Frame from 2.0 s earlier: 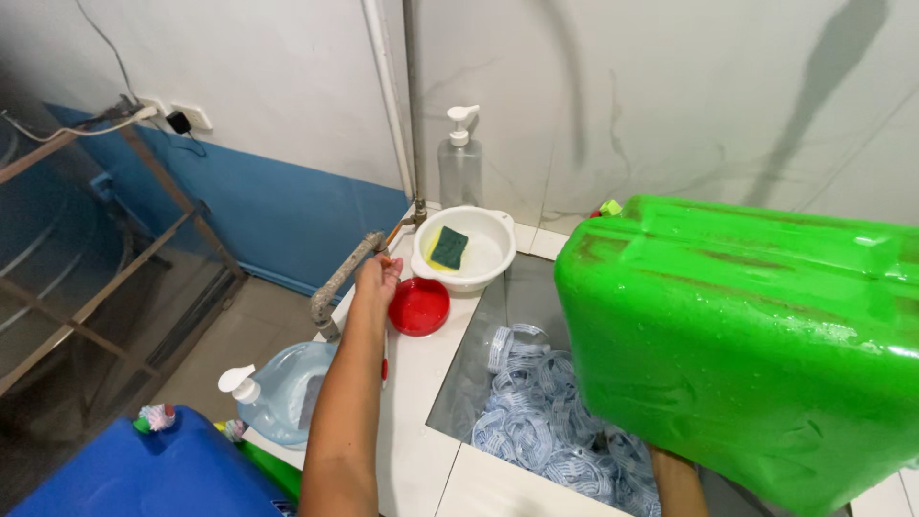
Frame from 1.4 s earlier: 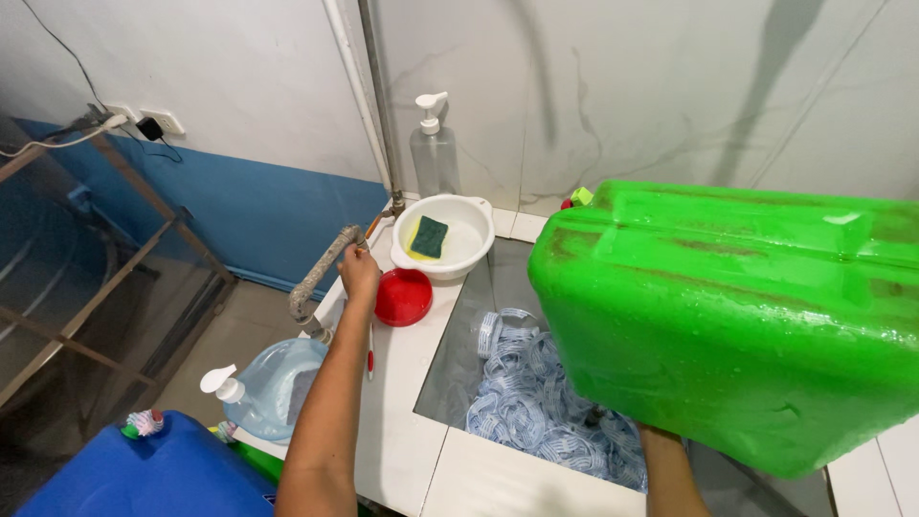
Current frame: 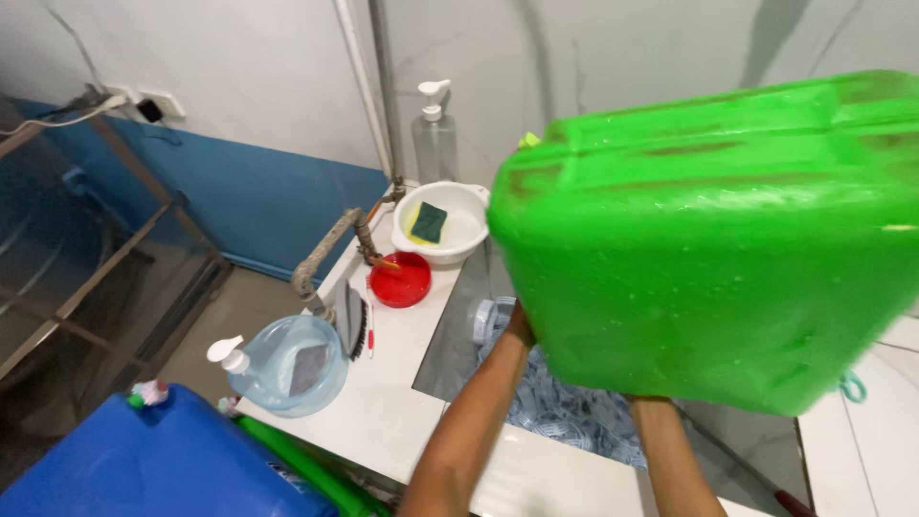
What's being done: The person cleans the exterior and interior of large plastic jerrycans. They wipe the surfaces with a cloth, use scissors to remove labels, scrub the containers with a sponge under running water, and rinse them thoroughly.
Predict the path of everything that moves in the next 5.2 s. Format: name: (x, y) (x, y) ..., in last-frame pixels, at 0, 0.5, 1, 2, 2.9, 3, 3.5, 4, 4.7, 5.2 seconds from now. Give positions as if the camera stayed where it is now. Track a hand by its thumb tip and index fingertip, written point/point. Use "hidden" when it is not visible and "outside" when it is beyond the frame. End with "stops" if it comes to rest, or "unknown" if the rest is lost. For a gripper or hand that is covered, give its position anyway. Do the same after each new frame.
green jerrycan with small red cap: (704, 244) (662, 322) (621, 368) (503, 292) (579, 299) (661, 325) outside outside outside outside
left hand: (499, 264)/(494, 251) (408, 294)/(412, 284) (618, 344)/(629, 350) (798, 467)/(790, 448) (827, 339)/(812, 323) outside/(911, 322) unknown
right hand: (632, 351)/(637, 328) (693, 364)/(701, 336) (653, 348)/(658, 318) (726, 406)/(712, 392) outside outside outside outside outside outside

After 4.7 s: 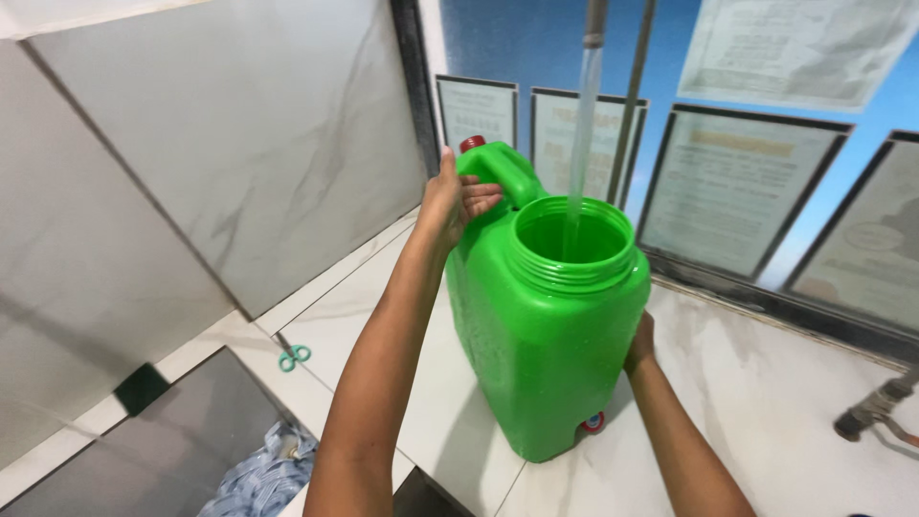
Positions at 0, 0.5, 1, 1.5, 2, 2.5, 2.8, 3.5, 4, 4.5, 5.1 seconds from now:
green jerrycan with small red cap: (543, 309) (507, 321) stops
large red lid: outside outside outside outside (101, 458) (40, 435) (63, 431) (41, 425) (82, 459) (147, 463) (418, 459)
left hand: (442, 151)/(476, 175) (276, 355)/(291, 344) outside outside (105, 458)/(121, 451) (120, 458)/(121, 450) (63, 498)/(51, 474) (44, 511)/(32, 499) (124, 452)/(125, 449) (136, 490)/(163, 490) outside
right hand: (623, 298)/(607, 300) (621, 409)/(627, 398) (282, 450)/(278, 447) (104, 433)/(104, 439) (104, 422)/(103, 434) (120, 432)/(86, 430) (144, 454)/(121, 462) (122, 449)/(100, 444) (85, 407)/(84, 424) (167, 489)/(166, 440) (413, 472)/(429, 407)

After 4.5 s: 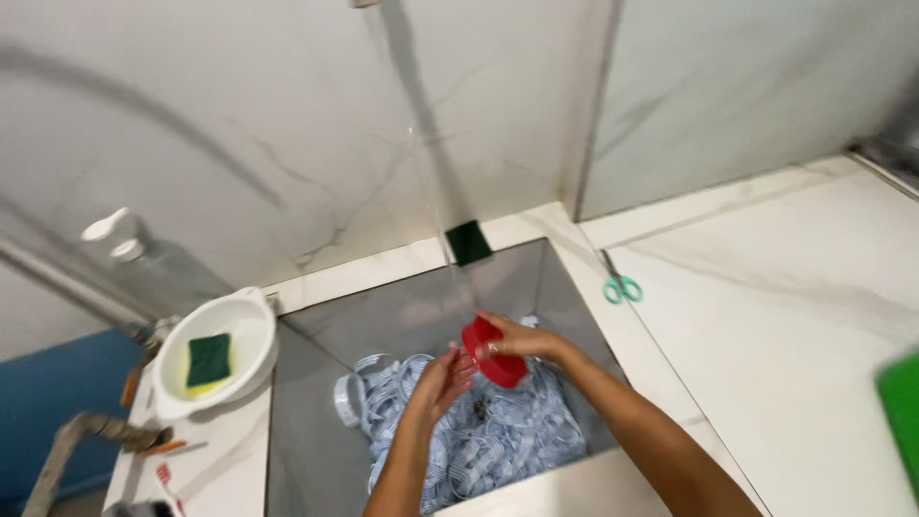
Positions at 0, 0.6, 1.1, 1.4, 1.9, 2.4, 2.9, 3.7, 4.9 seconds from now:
large red lid: (494, 352) outside outside hidden hidden hidden hidden hidden hidden
large blue jerrycan: outside outside outside outside outside outside hidden (495, 429) (543, 422)
teal-handled scissors: (619, 283) (619, 283) (619, 283) (619, 283) (619, 283) (619, 283) (619, 283) (619, 283) (570, 317)
small blue cap: hidden hidden hidden hidden hidden outside outside (387, 462) hidden
large blue lid: hidden hidden hidden outside outside outside outside (550, 401) (606, 399)
left hand: (451, 349)/(462, 355) (457, 459)/(435, 426) (449, 507)/(441, 481) outside outside outside unknown
right hand: (483, 369)/(480, 316) outside/(839, 490) outside outside/(730, 502) outside outside (444, 423)/(441, 409) (577, 360)/(568, 351) (577, 324)/(581, 314)

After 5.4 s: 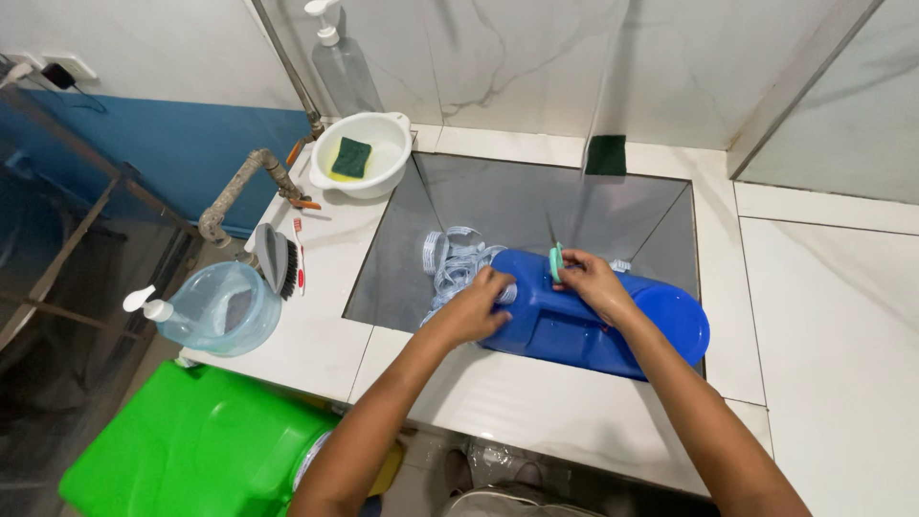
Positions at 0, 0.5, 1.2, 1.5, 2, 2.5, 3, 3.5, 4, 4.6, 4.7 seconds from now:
large blue jerrycan: (592, 319) (589, 319) (583, 315) (583, 315) (583, 315) (583, 315) (583, 315) (583, 315) (553, 310) (479, 301) (476, 297)
teal-handled scissors: (556, 258) (554, 257) (484, 273) (441, 275) (409, 227) (385, 214) (419, 211) (582, 203) (671, 287) (469, 255) (460, 245)
small blue cap: (505, 292) (501, 289) (452, 256) (423, 244) (404, 240) (388, 229) (372, 215) (348, 230) (325, 245) stops
large blue lid: (669, 326) (668, 328) (658, 319) (658, 319) (658, 319) (658, 319) (658, 319) (658, 319) (609, 311) (486, 299) (477, 298)
left hand: (523, 297)/(503, 280) (509, 301)/(497, 285) (458, 259)/(451, 241) (435, 251)/(430, 232) (418, 249)/(412, 227) (407, 244)/(406, 222) (385, 226)/(374, 207) (348, 252)/(350, 248) (533, 262)/(538, 250) (467, 262)/(472, 253) (458, 270)/(461, 259)
right hand: (559, 270)/(555, 259) (556, 271)/(554, 264) (494, 270)/(487, 299) (466, 270)/(459, 307) (423, 255)/(434, 236) (413, 239)/(421, 223) (425, 225)/(433, 219) (588, 220)/(606, 222) (663, 290)/(657, 292) (465, 265)/(484, 256) (457, 258)/(477, 252)

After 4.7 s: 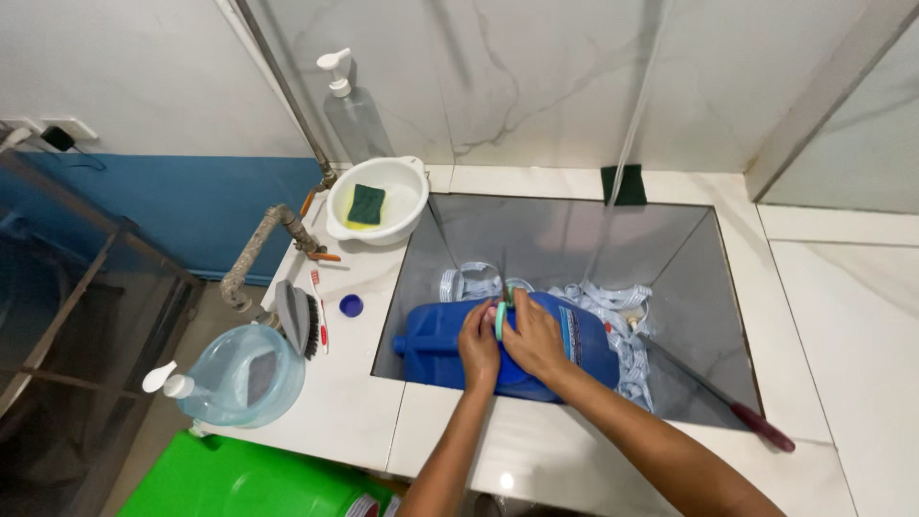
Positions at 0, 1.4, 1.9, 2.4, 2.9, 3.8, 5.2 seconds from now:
large blue jerrycan: (510, 348) (512, 357) (512, 357) (518, 336) (548, 288) (479, 269) (512, 281)
teal-handled scissors: (503, 309) (434, 265) (779, 292) (789, 295) stops
large blue lid: (514, 352) (451, 342) (352, 297) (363, 300) stops
yellow and green sponge: (366, 205) (366, 205) (366, 205) (366, 205) (366, 205) (353, 197) (513, 172)
left hand: (489, 320)/(490, 308) (418, 351)/(427, 354) (324, 306)/(315, 308) (498, 328)/(484, 312) (571, 240)/(552, 233) (471, 272)/(472, 272) (499, 258)/(483, 262)
right hand: (492, 314)/(511, 304) (438, 273)/(437, 271) (767, 295)/(790, 295) (640, 211)/(631, 218) (625, 165)/(618, 176) (369, 202)/(381, 199) (537, 196)/(539, 187)

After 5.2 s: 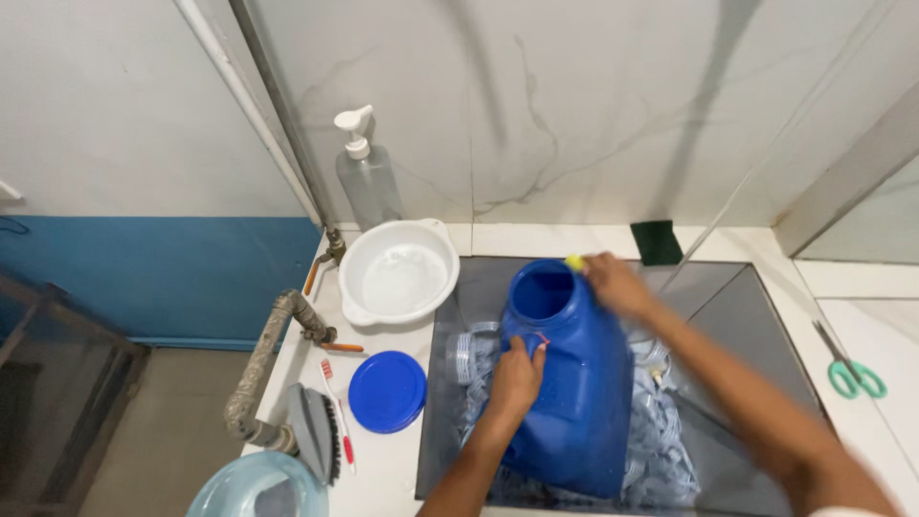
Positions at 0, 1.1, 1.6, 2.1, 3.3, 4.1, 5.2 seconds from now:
large blue jerrycan: (567, 381) (561, 391) (531, 394) (542, 394) (590, 400) (597, 399) (575, 384)
yellow and green sponge: (577, 264) (519, 422) (595, 356) (619, 361) hidden (625, 300) (622, 374)
left hand: (545, 350)/(522, 352) (486, 346)/(476, 358) (464, 359)/(453, 383) (469, 360)/(455, 383) (541, 335)/(514, 312) (581, 364)/(561, 344) (536, 322)/(513, 312)
right hand: (582, 279)/(581, 268) (525, 445)/(514, 424) (574, 380)/(575, 361) (589, 366)/(593, 358) (627, 396)/(622, 393) (595, 296)/(590, 307) (598, 388)/(604, 373)

